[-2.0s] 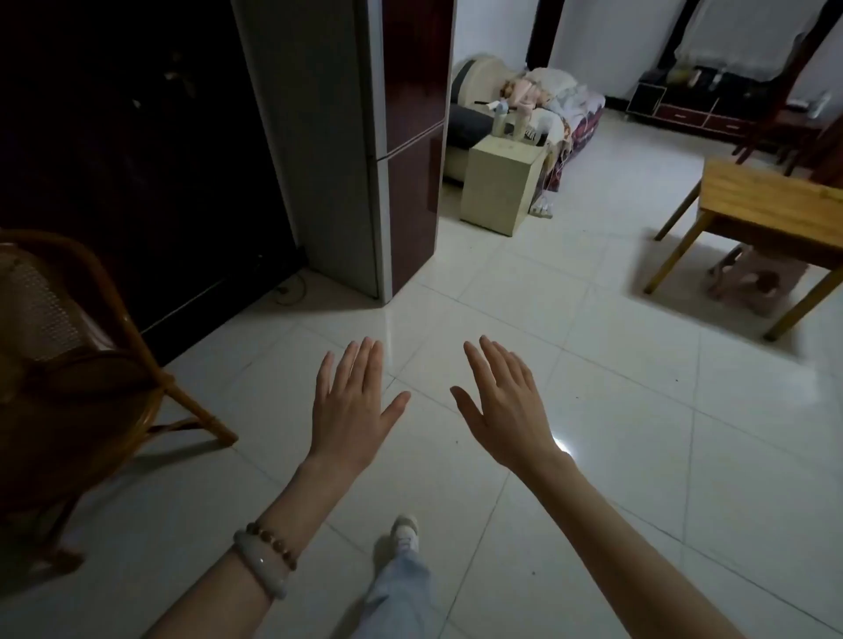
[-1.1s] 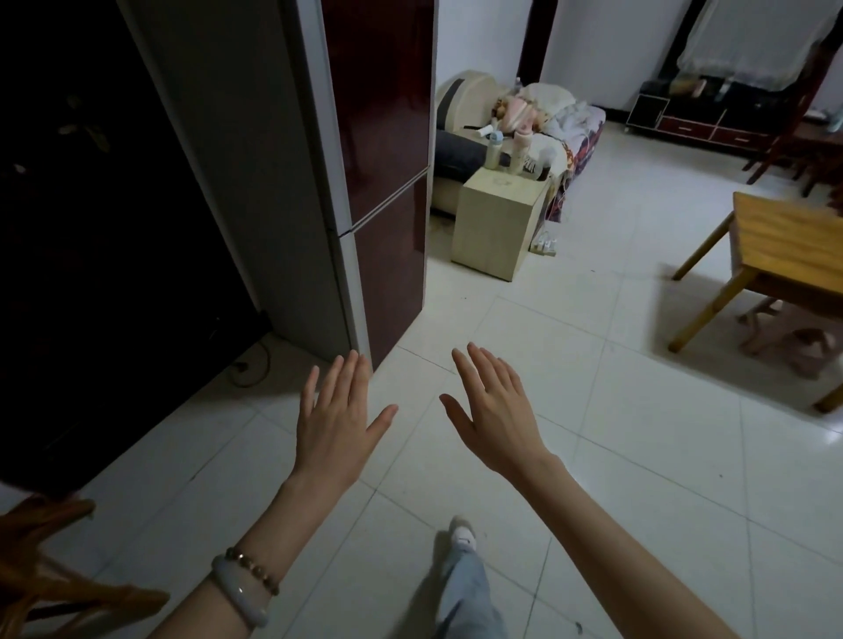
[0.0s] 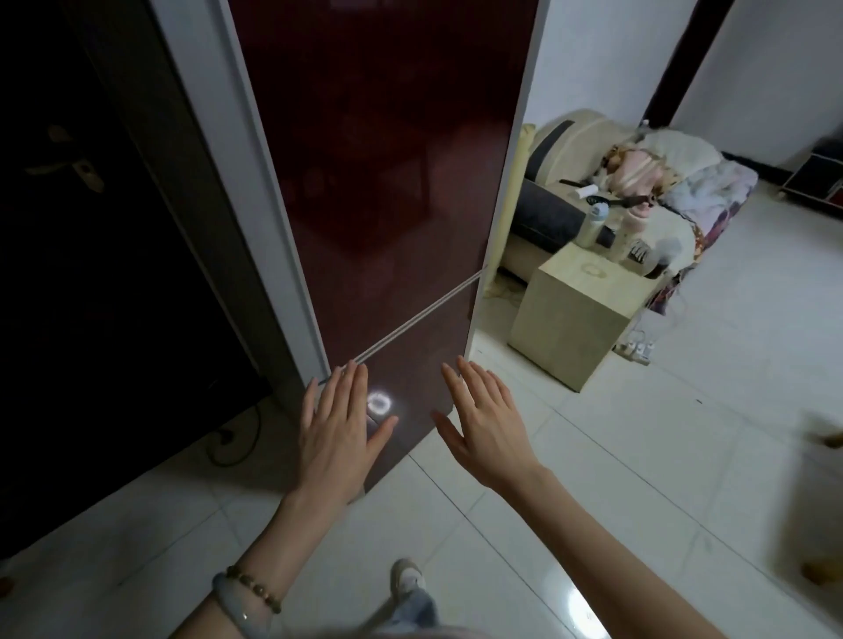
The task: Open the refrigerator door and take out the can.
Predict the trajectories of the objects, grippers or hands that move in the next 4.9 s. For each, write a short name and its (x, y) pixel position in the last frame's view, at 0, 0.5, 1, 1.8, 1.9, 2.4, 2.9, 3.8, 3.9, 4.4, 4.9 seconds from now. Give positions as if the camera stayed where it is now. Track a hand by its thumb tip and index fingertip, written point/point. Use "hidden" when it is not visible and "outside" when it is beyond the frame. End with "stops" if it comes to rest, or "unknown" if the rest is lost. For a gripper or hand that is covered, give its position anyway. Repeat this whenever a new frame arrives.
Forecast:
dark red upper refrigerator door: (389, 158) (389, 158) (389, 158) (386, 87) (385, 90) (402, 87) (458, 121) (633, 156) (665, 154) (691, 110) (687, 74)
left hand: (396, 406)/(357, 382) (387, 311)/(348, 287) (286, 227)/(202, 190) (250, 189)/(225, 172) (251, 189)/(229, 177) (293, 222)/(266, 205) (428, 285)/(389, 258) (819, 334)/(796, 279) (824, 333)/(807, 283) (804, 290)/(767, 244) (796, 249)/(796, 201)
right hand: (433, 402)/(448, 373) (401, 313)/(405, 279) (322, 215)/(305, 167) (322, 226)/(287, 169) (324, 229)/(288, 172) (359, 252)/(330, 187) (474, 296)/(455, 229) (760, 314)/(779, 248) (783, 305)/(809, 246) (836, 258)/outside (805, 229)/outside

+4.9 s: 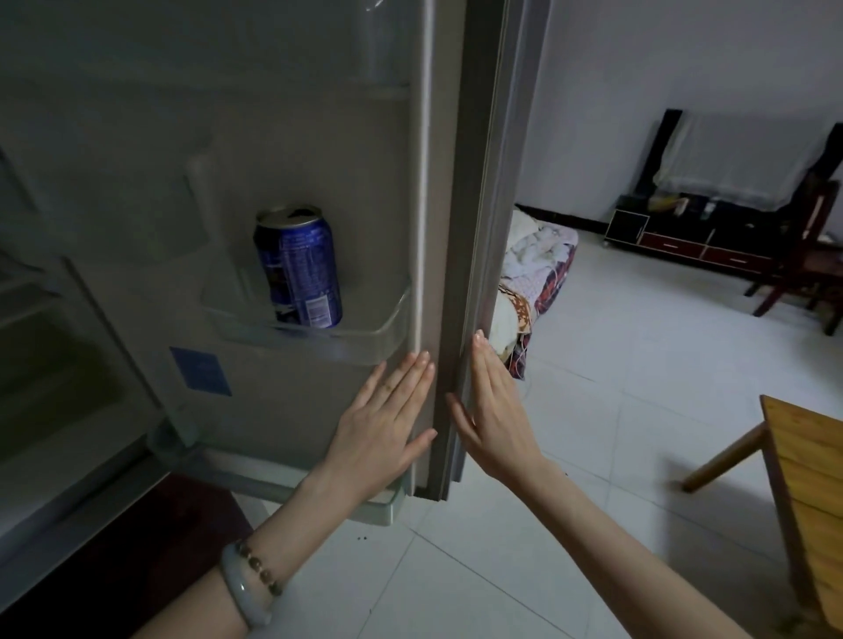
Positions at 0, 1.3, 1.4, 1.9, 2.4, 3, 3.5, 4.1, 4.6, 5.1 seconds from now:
dark red upper refrigerator door: (310, 211) (261, 179) (255, 182) (248, 190) (261, 192) stops
blue soda can: (298, 267) (298, 267) (298, 267) (298, 267) (298, 267) (327, 239) (339, 204) (364, 270) (340, 352) (321, 407)
left hand: (436, 424)/(425, 360) (429, 297)/(424, 257) (429, 299)/(424, 259) (438, 295)/(433, 253) (368, 198)/(347, 155) (380, 202)/(342, 192) (395, 170)/(353, 152) (421, 243)/(385, 206) (465, 332)/(418, 295) (560, 377)/(483, 355)
right hand: (449, 391)/(472, 334) (441, 275)/(442, 240) (444, 279)/(444, 242) (451, 278)/(444, 248) (424, 199)/(404, 153) (388, 210)/(375, 212) (407, 183)/(379, 178) (441, 253)/(419, 201) (488, 343)/(449, 300) (557, 388)/(497, 353)

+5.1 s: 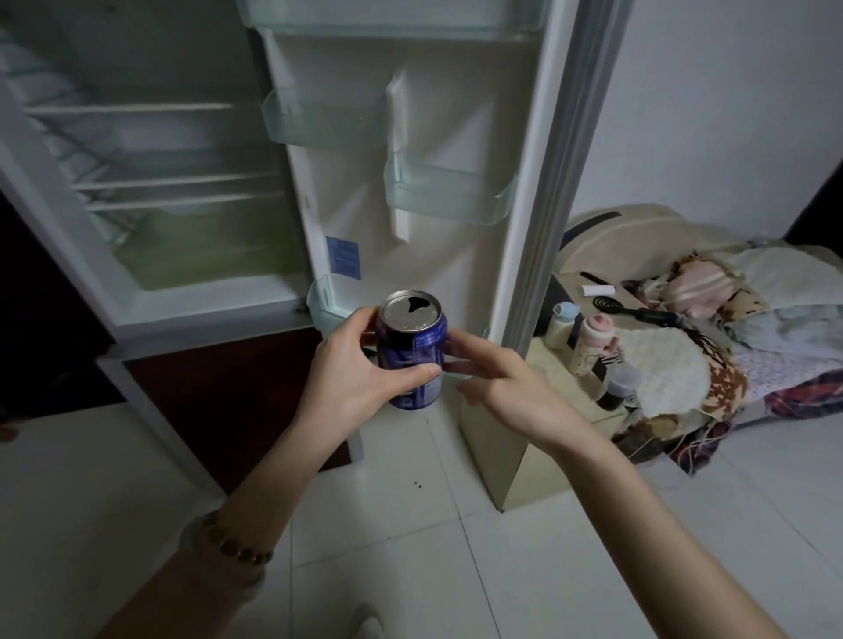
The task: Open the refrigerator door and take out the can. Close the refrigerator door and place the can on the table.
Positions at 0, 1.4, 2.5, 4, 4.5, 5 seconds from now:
dark red upper refrigerator door: (421, 152) (421, 152) (425, 140) (285, 178) (165, 175) (50, 176)
blue soda can: (411, 349) (499, 294) (559, 277) (245, 443) outside outside
left hand: (440, 370)/(404, 317) (531, 306)/(495, 270) (600, 274)/(549, 254) (294, 436)/(199, 425) (40, 495)/outside outside
right hand: (463, 393)/(425, 326) (556, 306)/(526, 265) (575, 246)/(576, 192) (332, 362)/(294, 336) (159, 379)/(102, 358) (4, 353)/outside

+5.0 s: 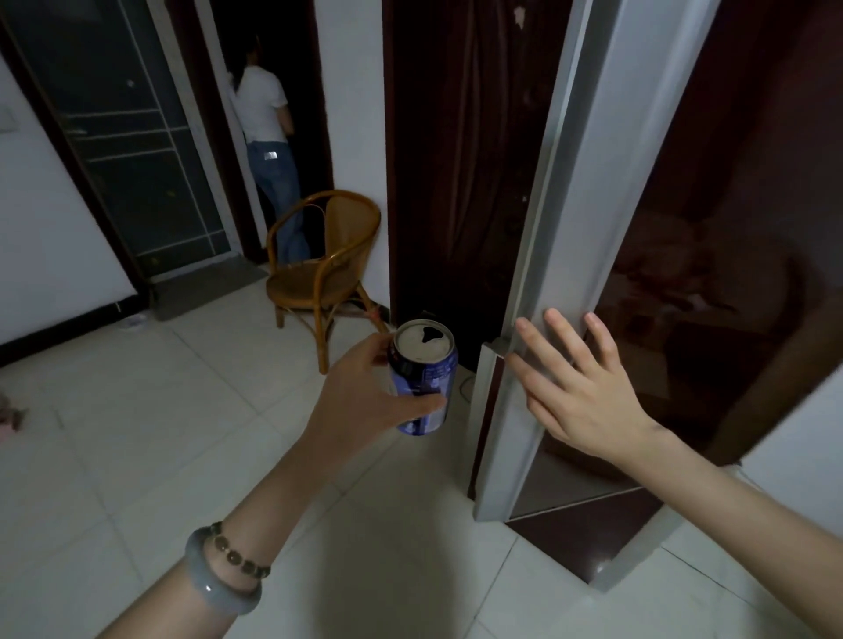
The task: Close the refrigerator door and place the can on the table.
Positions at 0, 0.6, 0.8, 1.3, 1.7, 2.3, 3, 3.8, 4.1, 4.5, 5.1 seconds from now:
dark red upper refrigerator door: (685, 237) (570, 166) (551, 149) (549, 132) (555, 133) (560, 125) (541, 148) (541, 148) hidden hidden hidden
blue soda can: (421, 377) (416, 265) (419, 239) (435, 215) (456, 212) (466, 211) (456, 243) (319, 494) outside hidden hidden
left hand: (439, 400)/(418, 346) (427, 287)/(418, 251) (425, 257)/(425, 227) (434, 229)/(440, 205) (454, 224)/(461, 202) (462, 220)/(474, 206) (443, 255)/(468, 230) (268, 452)/(315, 457) outside unknown
right hand: (529, 377)/(515, 342) (489, 292)/(477, 259) (487, 273)/(479, 239) (501, 242)/(496, 212) (513, 231)/(508, 200) (512, 239)/(509, 205) (452, 275)/(465, 276) (248, 546)/(314, 542) outside unknown

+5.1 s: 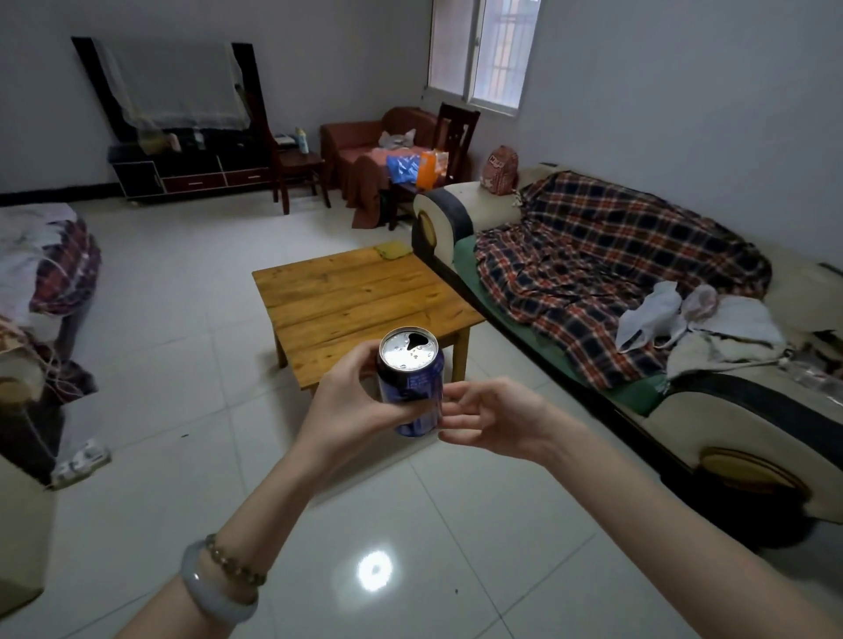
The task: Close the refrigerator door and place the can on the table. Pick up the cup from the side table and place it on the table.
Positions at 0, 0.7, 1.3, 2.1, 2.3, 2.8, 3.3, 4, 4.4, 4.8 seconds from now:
blue soda can: (410, 381) (392, 259) (371, 227) (353, 258) (355, 277) (358, 295) stops
left hand: (434, 407)/(408, 345) (410, 256)/(391, 228) (387, 220)/(368, 201) (365, 252)/(350, 240) (365, 272)/(350, 264) (367, 290)/(352, 283) (363, 281)/(338, 275) (325, 279)/(292, 263) (285, 330)/(237, 318) (211, 404)/(140, 406)
right hand: (456, 415)/(424, 401) (425, 267)/(403, 270) (395, 228)/(381, 229) (369, 251)/(360, 250) (367, 268)/(359, 266) (374, 287)/(362, 286) (377, 263)/(369, 261) (337, 260)/(308, 248) (301, 306)/(259, 295) (214, 373)/(157, 362)

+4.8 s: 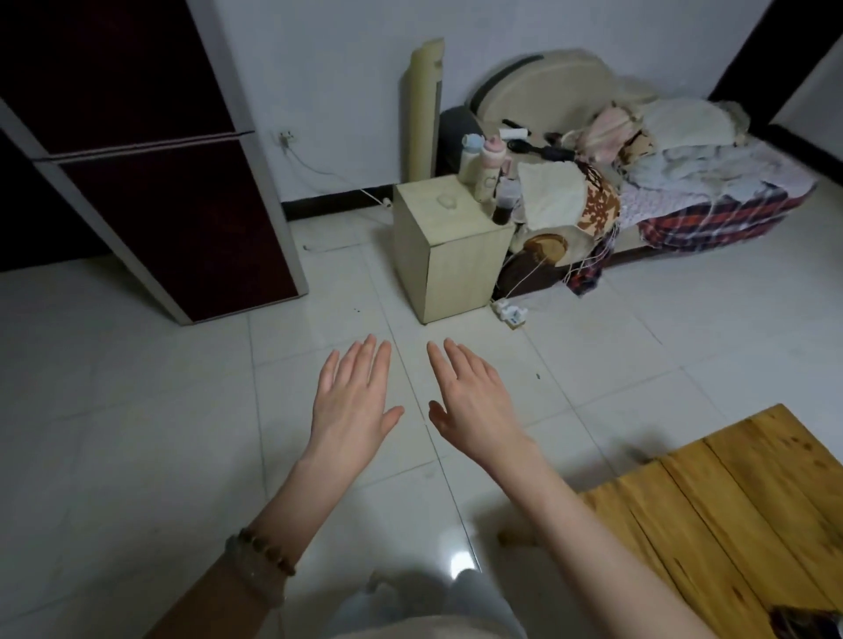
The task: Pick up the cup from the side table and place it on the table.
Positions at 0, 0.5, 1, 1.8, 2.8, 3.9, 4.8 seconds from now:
clear glass cup: (447, 200) (447, 200) (447, 200) (447, 200) (447, 200) (450, 203) (469, 131)
left hand: (396, 418)/(376, 351) (309, 326)/(289, 276) (287, 233)/(275, 189) (304, 136)/(313, 105) (411, 138)/(430, 121) (443, 200)/(453, 193) (455, 122)/(472, 122)
right hand: (437, 413)/(438, 349) (347, 304)/(341, 254) (320, 234)/(320, 193) (327, 142)/(340, 114) (430, 147)/(450, 134) (447, 202)/(455, 200) (453, 132)/(470, 129)

